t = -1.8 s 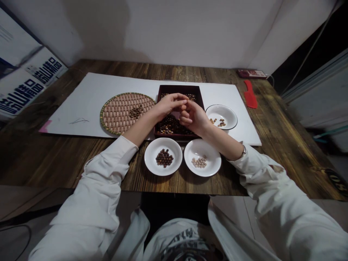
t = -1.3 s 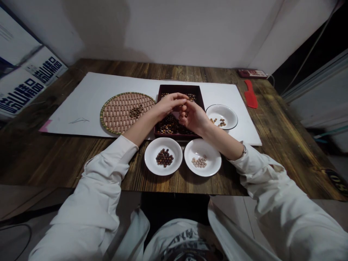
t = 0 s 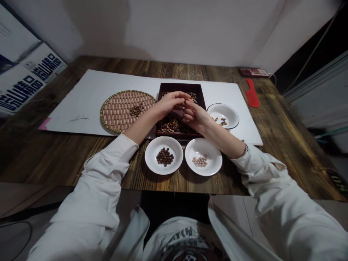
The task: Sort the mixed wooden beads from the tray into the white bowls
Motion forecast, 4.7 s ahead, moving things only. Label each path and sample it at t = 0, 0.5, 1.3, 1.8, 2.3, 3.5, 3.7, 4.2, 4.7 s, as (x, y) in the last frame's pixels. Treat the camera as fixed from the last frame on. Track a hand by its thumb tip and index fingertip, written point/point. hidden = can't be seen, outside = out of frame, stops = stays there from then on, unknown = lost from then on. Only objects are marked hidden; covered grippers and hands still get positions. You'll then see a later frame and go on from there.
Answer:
dark brown wooden bead: (185, 101) (176, 106) (163, 126) (163, 133) (163, 138) hidden hidden hidden hidden
left hand: (186, 101)/(189, 99) (186, 100)/(189, 99) (190, 104)/(192, 105) (192, 107)/(194, 109) (193, 108)/(194, 110) stops
right hand: (183, 96)/(190, 105) (174, 103)/(180, 111) (164, 123)/(166, 125) (164, 133)/(164, 133) (166, 140)/(162, 139) (168, 138)/(163, 140) stops

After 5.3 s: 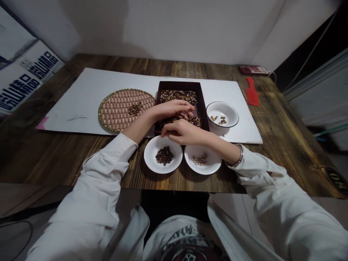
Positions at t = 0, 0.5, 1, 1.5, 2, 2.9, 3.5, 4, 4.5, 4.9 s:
left hand: (192, 108)/(194, 111) (193, 108)/(194, 110) (192, 108)/(194, 111) (191, 106)/(193, 110) (190, 107)/(193, 111) (189, 105)/(193, 104) (189, 111)/(194, 105) (189, 115)/(190, 115) (190, 107)/(188, 109) (191, 107)/(190, 109)
right hand: (170, 135)/(163, 139) (169, 132)/(162, 137) (166, 127)/(162, 132) (168, 119)/(163, 122) (175, 115)/(178, 115) (185, 100)/(185, 101) (191, 100)/(190, 99) (190, 102)/(189, 99) (191, 103)/(188, 99) (193, 104)/(192, 100)

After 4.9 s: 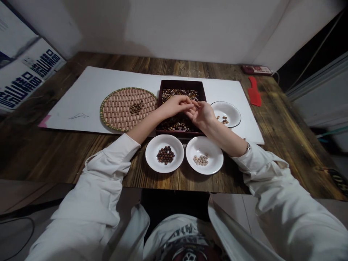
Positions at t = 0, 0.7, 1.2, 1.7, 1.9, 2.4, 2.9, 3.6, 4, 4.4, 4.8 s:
striped brown wooden bead: hidden hidden (194, 108) (187, 92) (186, 92) (182, 93) hidden hidden hidden hidden hidden
left hand: (192, 107)/(191, 108) (194, 117)/(191, 111) (194, 108)/(191, 109) (188, 92)/(189, 93) (185, 92)/(188, 91) (180, 93)/(187, 94) (184, 96)/(189, 97) (169, 94)/(170, 93) (167, 96)/(165, 93) (167, 95)/(167, 94) (161, 97)/(162, 96)
right hand: (195, 103)/(194, 99) (193, 104)/(191, 99) (191, 104)/(189, 100) (188, 105)/(184, 100) (187, 105)/(184, 100) (186, 106)/(183, 102) (184, 107)/(185, 105) (183, 107)/(181, 105) stops

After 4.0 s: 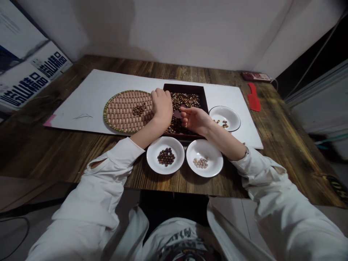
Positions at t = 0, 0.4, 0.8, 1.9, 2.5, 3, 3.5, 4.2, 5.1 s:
left hand: (169, 99)/(167, 96) (169, 99)/(169, 98) (163, 100)/(164, 99) (161, 100)/(162, 99) (161, 99)/(162, 100) (161, 103)/(160, 95) (172, 105)/(174, 92) (178, 112)/(183, 105) (179, 112)/(180, 112)

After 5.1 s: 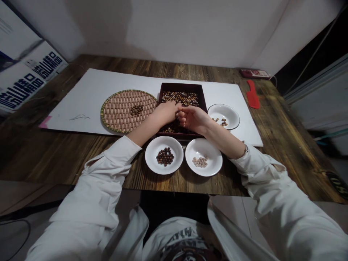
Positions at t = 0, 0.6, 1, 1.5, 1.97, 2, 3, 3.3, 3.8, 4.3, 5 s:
left hand: (178, 111)/(179, 110) (181, 107)/(178, 113) (183, 108)/(180, 114) (178, 108)/(180, 108) (179, 108)/(180, 110) (179, 108)/(180, 110) (179, 102)/(180, 101) (181, 101)/(181, 100) (185, 97)/(185, 95) (190, 104)/(191, 102) (190, 105)/(192, 104)

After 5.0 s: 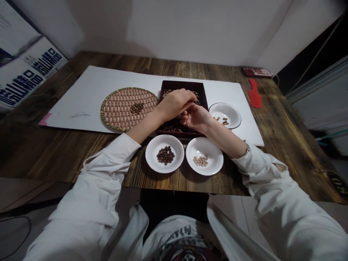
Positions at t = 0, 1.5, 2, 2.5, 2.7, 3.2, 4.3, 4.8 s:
left hand: (191, 103)/(193, 103) (192, 104)/(193, 105) (193, 104)/(194, 105) (190, 106)/(196, 99) (190, 105)/(196, 99) (189, 104)/(198, 96) (190, 104)/(197, 97) (188, 101)/(197, 91)
right hand: (185, 106)/(188, 107) (188, 104)/(191, 107) (188, 105)/(190, 107) (189, 105)/(189, 107) (188, 105)/(189, 106) (190, 103)/(190, 105) (188, 105)/(188, 104) (189, 100)/(193, 104)

